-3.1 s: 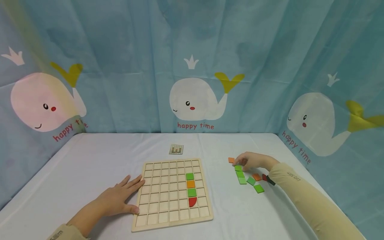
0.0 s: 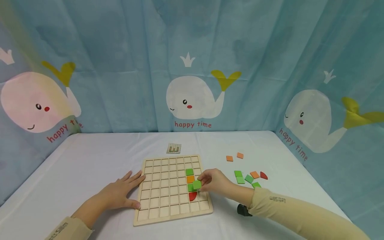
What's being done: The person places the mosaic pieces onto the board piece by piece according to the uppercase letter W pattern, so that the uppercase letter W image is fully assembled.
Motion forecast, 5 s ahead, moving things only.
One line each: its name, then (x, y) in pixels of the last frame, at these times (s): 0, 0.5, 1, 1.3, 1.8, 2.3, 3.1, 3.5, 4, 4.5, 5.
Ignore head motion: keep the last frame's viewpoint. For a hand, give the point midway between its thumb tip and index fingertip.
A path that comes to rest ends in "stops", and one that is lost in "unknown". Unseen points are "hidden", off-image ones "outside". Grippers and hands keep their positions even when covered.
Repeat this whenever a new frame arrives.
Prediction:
green square mosaic tile: (197, 185) (189, 194) (185, 197) stops
right hand: (195, 189) (186, 198) (183, 202) (182, 202) (182, 202) (182, 200) (192, 186) (202, 176) (211, 168) (217, 161) (224, 156)

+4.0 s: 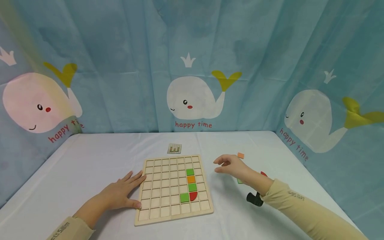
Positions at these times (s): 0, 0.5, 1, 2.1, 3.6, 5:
orange square mosaic tile: (230, 159) (230, 159) (230, 159) (230, 159) (211, 163) (179, 180)
right hand: (211, 168) (218, 161) (225, 156) (228, 161) (208, 165) (175, 183)

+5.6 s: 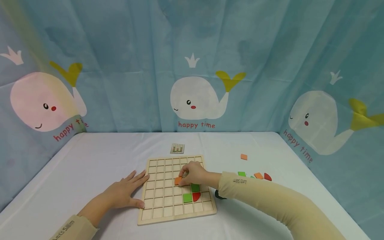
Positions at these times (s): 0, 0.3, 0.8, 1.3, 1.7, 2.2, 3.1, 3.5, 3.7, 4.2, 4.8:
green square mosaic tile: (242, 174) (242, 174) (242, 174) (242, 174) (242, 174) (242, 174) (243, 175) (241, 174) (240, 172) (237, 168) (234, 170)
right hand: (174, 184) (174, 185) (179, 182) (202, 169) (218, 164) (237, 172) (241, 176) (239, 176) (240, 175) (237, 171) (232, 170)

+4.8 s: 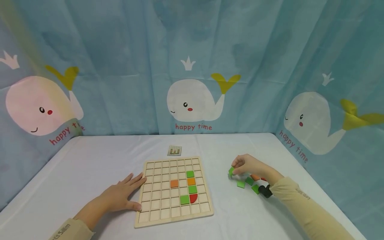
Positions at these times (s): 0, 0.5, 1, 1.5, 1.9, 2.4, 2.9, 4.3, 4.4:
green square mosaic tile: (231, 171) (226, 163) (219, 161) (201, 173) (203, 172) (203, 172) (203, 173) (179, 189) (177, 190)
right hand: (229, 171) (225, 164) (217, 161) (206, 167) (203, 171) (201, 174) (202, 176) (176, 194) (174, 194)

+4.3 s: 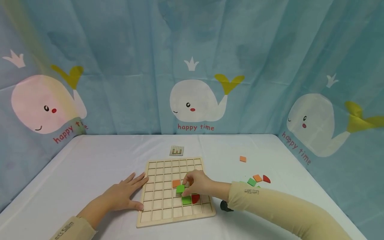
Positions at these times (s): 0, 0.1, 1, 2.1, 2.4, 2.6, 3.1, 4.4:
right hand: (178, 193) (176, 194) (175, 196) (205, 168) (214, 163) (219, 160) (229, 153) (238, 159)

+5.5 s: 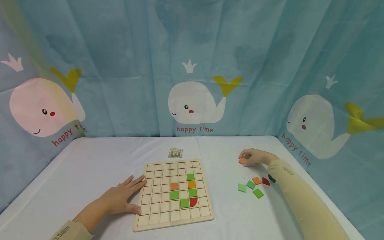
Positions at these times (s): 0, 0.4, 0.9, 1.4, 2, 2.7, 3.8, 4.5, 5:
orange square mosaic tile: (242, 161) (244, 155) (244, 154) (237, 154) (227, 160) (212, 170) (189, 187) (181, 197) (175, 204)
right hand: (239, 164) (240, 159) (239, 154) (235, 153) (223, 161) (208, 170) (187, 188) (178, 197) (172, 205)

